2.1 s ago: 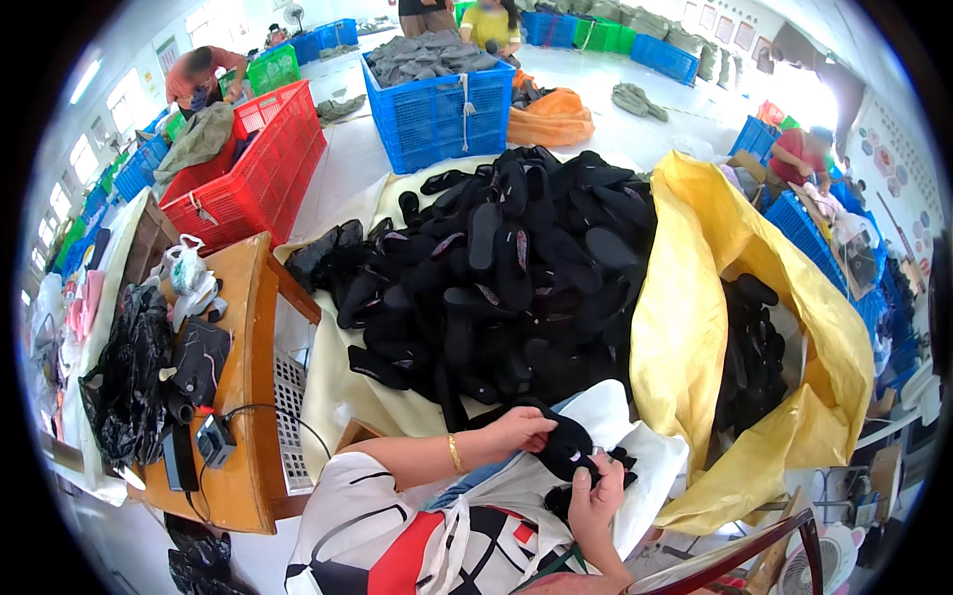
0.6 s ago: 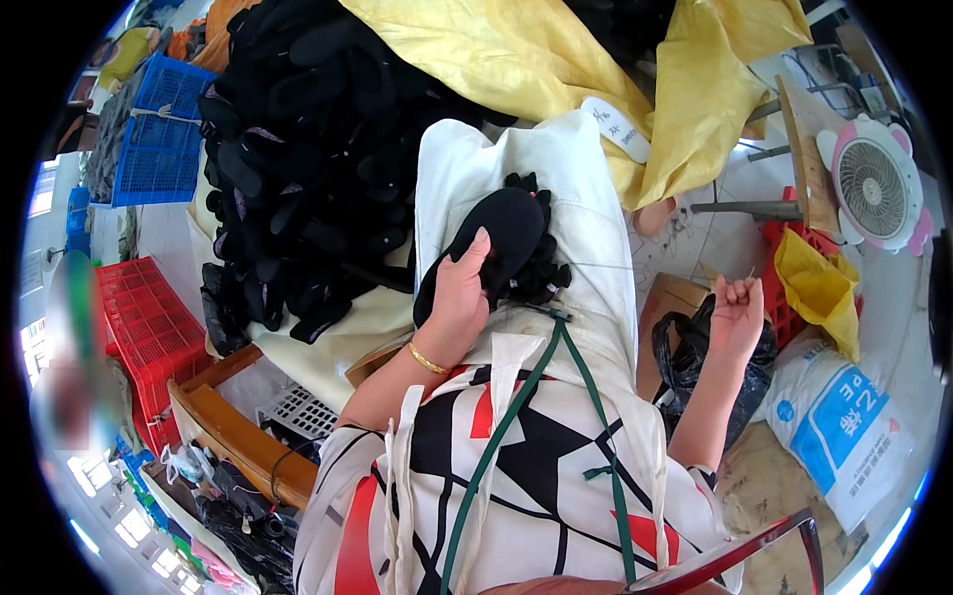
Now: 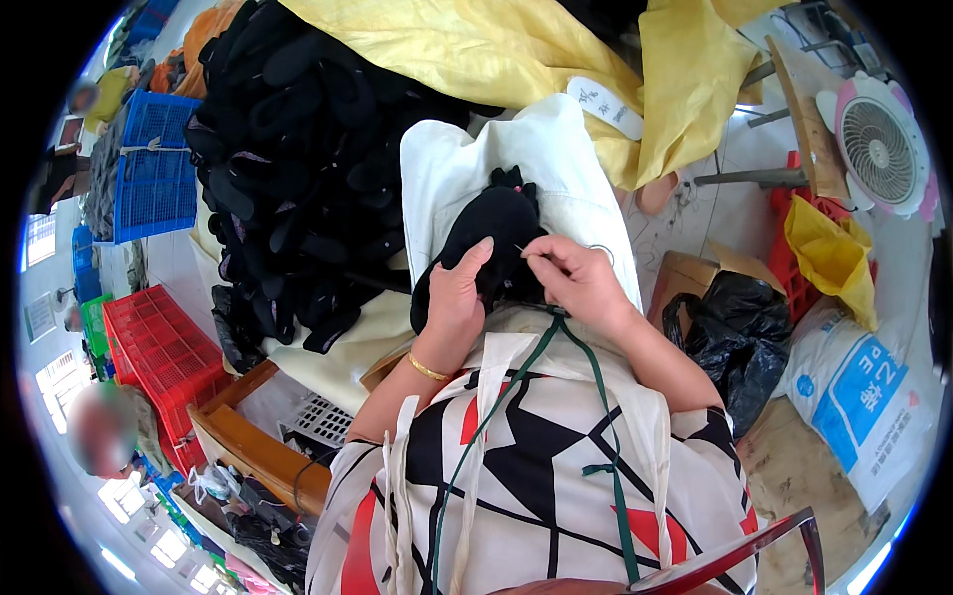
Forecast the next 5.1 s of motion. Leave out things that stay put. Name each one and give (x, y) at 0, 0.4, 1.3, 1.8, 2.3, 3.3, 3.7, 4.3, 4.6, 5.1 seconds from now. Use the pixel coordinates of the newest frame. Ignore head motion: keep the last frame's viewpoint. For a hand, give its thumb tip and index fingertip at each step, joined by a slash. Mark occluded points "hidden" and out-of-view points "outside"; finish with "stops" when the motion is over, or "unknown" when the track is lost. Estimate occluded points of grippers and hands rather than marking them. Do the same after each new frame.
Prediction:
black cloth shoe: (476, 248) (476, 248) (474, 252) (472, 252) (469, 256) (496, 207) (499, 206) (498, 204) stops
sewing needle with black thread: (521, 248) (507, 248) (507, 252) (506, 250) (489, 242) (718, 194) (685, 204) (551, 236) (506, 246) (503, 247)
right hand: (535, 262)/(530, 258) (522, 258)/(516, 255) (520, 257)/(518, 256) (518, 261)/(516, 255) (508, 244)/(511, 236) (747, 201)/(744, 213) (711, 201)/(708, 205) (566, 239)/(558, 235) (526, 258)/(519, 251) (524, 257)/(518, 252)

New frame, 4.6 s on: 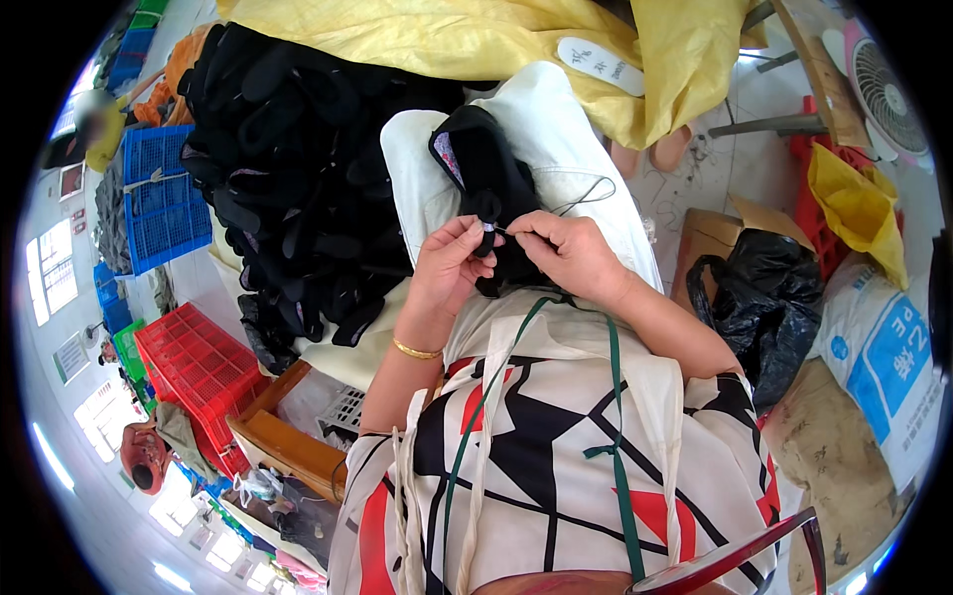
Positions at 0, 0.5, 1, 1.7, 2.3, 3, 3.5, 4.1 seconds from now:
black cloth shoe: (485, 181) (485, 180) (484, 178) (489, 180) (483, 191) (479, 220) stops
sewing needle with black thread: (502, 229) (499, 229) (508, 234) (533, 235) hidden hidden hidden hidden
black bow with rhinestone: (488, 228) (494, 232) (499, 236) (526, 235) (524, 211) (509, 241) hidden hidden
right hand: (525, 239)/(517, 232) (523, 238)/(516, 233) (522, 240)/(519, 239) (532, 232)/(532, 234) (520, 214)/(523, 208) (510, 224)/(513, 234) (511, 249)/(520, 248) (586, 186)/(579, 209)

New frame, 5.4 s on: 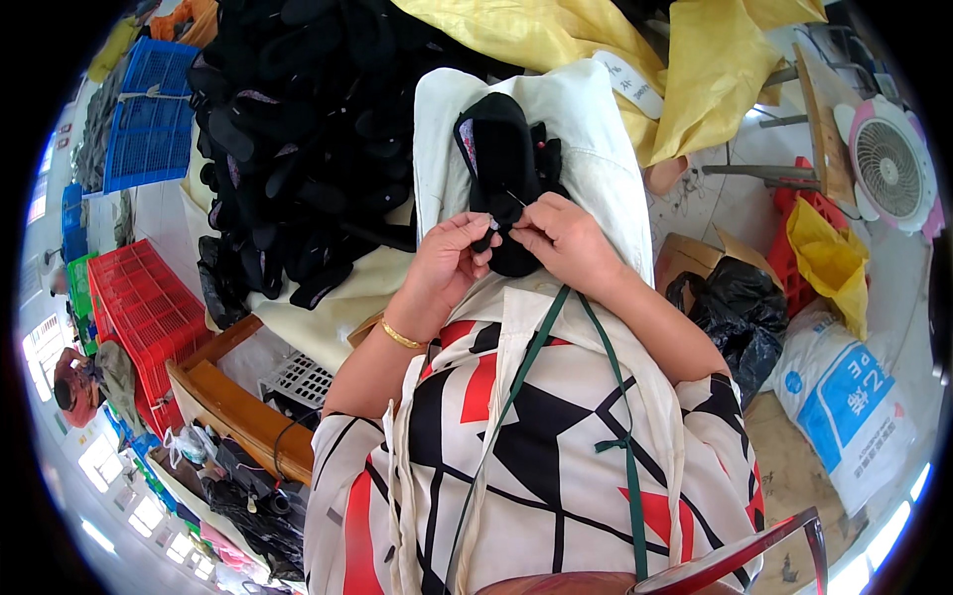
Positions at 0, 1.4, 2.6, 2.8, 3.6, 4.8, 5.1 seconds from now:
sewing needle with black thread: (515, 198) (528, 192) (513, 248) (511, 249) (483, 239) (505, 240) (510, 257)
black bow with rhinestone: (493, 225) hidden hidden hidden hidden (501, 256) (500, 259)
left hand: (482, 219)/(488, 220) (496, 278)/(501, 266) (490, 284)/(501, 266) (490, 284)/(501, 264) (493, 281)/(508, 260) (491, 264)/(487, 246) (492, 269)/(486, 255)
right hand: (522, 232)/(525, 222) (535, 218)/(531, 213) (533, 257)/(522, 248) (531, 255)/(519, 246) (508, 229)/(504, 219) (524, 244)/(519, 239) (526, 266)/(523, 259)

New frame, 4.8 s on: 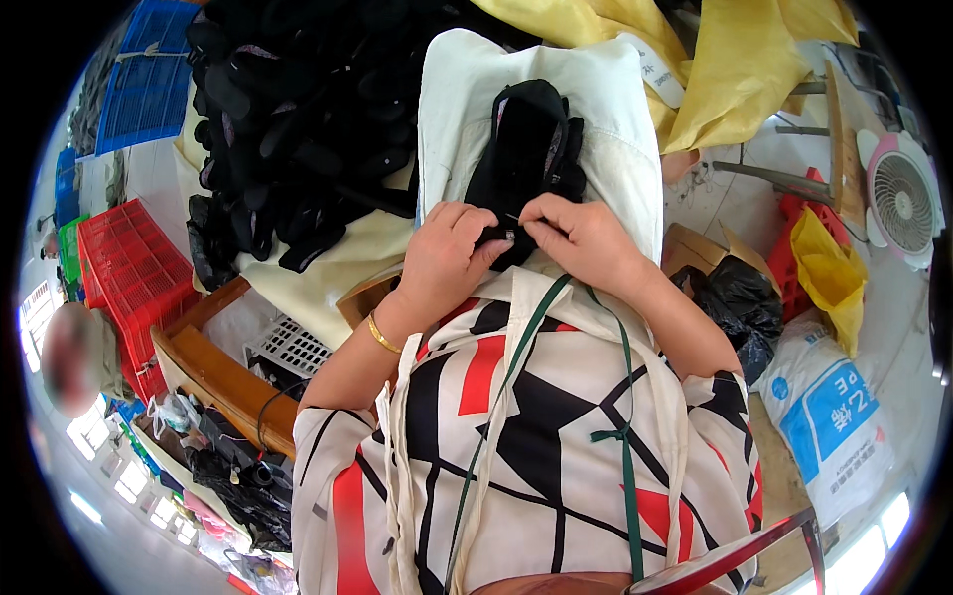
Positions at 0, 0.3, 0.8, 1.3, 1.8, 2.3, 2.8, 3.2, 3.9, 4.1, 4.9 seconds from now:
black cloth shoe: (521, 167) (517, 168) (515, 168) (514, 164) (515, 161) (523, 157) (514, 170) (515, 169) (514, 170) (513, 168) (473, 184)
sewing needle with black thread: (514, 219) (517, 236) (513, 235) (510, 233) hidden hidden hidden hidden (521, 158) (523, 149) (653, 167)
black bow with rhinestone: (508, 235) (507, 238) (506, 235) (503, 236) (503, 236) (503, 237) (502, 237) (502, 237) (504, 234) (500, 226) (440, 143)
left hand: (496, 242)/(494, 223) (496, 247)/(492, 233) (494, 245)/(492, 232) (493, 249)/(489, 235) (494, 253)/(498, 238) (487, 257)/(500, 243) (490, 249)/(494, 232) (488, 246)/(495, 230) (492, 237)/(494, 225) (492, 238)/(486, 220) (454, 102)/(464, 93)
right hand: (534, 225)/(529, 219) (534, 248)/(530, 240) (534, 251)/(532, 241) (519, 246)/(528, 240) (507, 230)/(513, 226) (505, 224)/(516, 223) (580, 92)/(570, 118) (578, 165)/(564, 153) (524, 179)/(541, 188) (522, 165)/(542, 176) (652, 174)/(663, 179)

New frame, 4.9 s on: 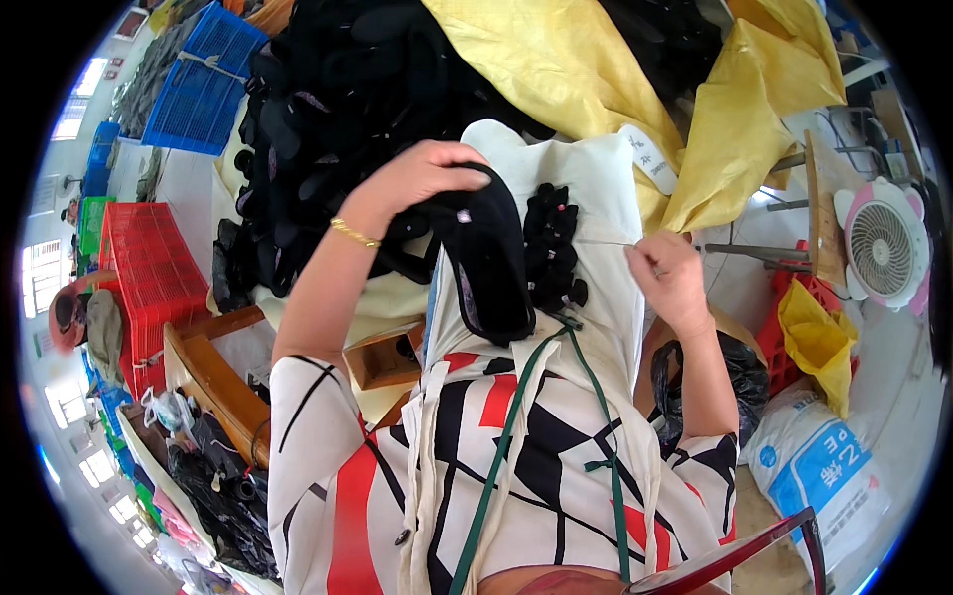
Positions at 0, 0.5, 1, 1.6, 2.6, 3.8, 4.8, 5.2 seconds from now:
black cloth shoe: (485, 253) (512, 241) (509, 236) (512, 242) (515, 253) (501, 252) stops
sewing needle with black thread: (631, 245) (577, 216) (528, 192) (530, 231) (554, 225) (517, 217) (504, 226) (503, 218)
black bow with rhinestone: (463, 216) (512, 201) (510, 214) (512, 209) (510, 217) (492, 209) (496, 216) (493, 217)
left hand: (478, 184)/(486, 177) (509, 205)/(491, 200) (500, 227)/(498, 211) (509, 200)/(500, 213) (511, 205)/(488, 223) (488, 202)/(476, 209) (492, 201)/(482, 215) (493, 200)/(489, 212)
right hand: (630, 252)/(640, 255) (553, 204)/(559, 190) (523, 227)/(524, 206) (527, 237)/(550, 242) (589, 225)/(578, 260) (525, 236)/(523, 237) (513, 233)/(514, 229) (506, 230)/(513, 222)

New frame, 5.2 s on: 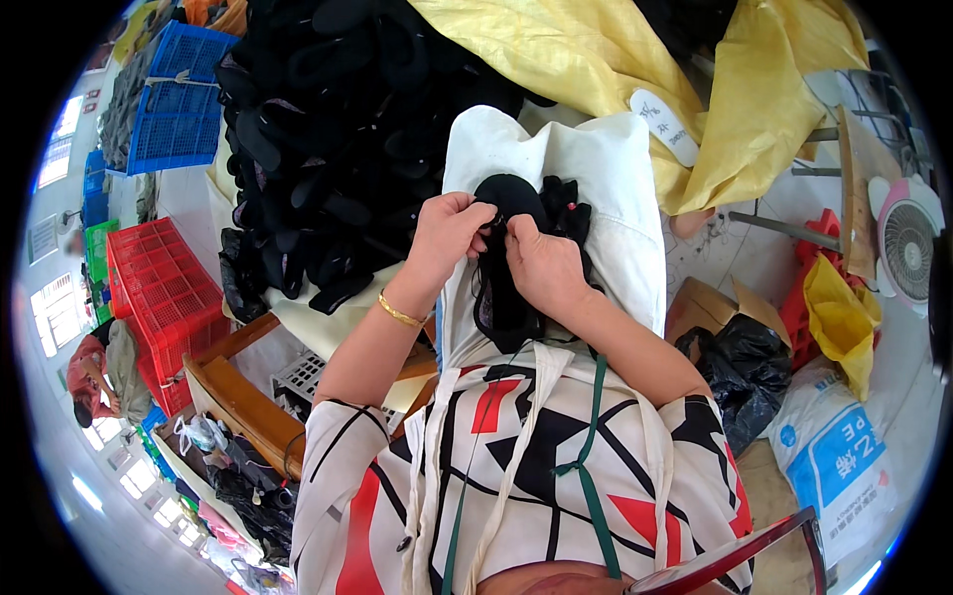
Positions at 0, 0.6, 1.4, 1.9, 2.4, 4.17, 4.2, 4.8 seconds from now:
black cloth shoe: (505, 265) (508, 265) (510, 267) (513, 271) (513, 264) (525, 324) stops
sewing needle with black thread: (505, 226) (509, 222) (504, 212) (527, 167) (689, 163) (626, 306) (627, 309) (689, 304)
left hand: (491, 207)/(488, 220) (495, 206)/(493, 218) (498, 209)/(495, 219) (502, 210)/(492, 222) (501, 210)/(491, 220) (538, 273)/(548, 258) (540, 273)/(547, 258) (545, 312)/(531, 308)
right hand: (509, 239)/(516, 230) (518, 233)/(522, 228) (513, 220)/(515, 206) (531, 148)/(526, 163) (711, 157)/(710, 152) (637, 295)/(629, 293) (637, 296)/(632, 293) (693, 304)/(690, 292)

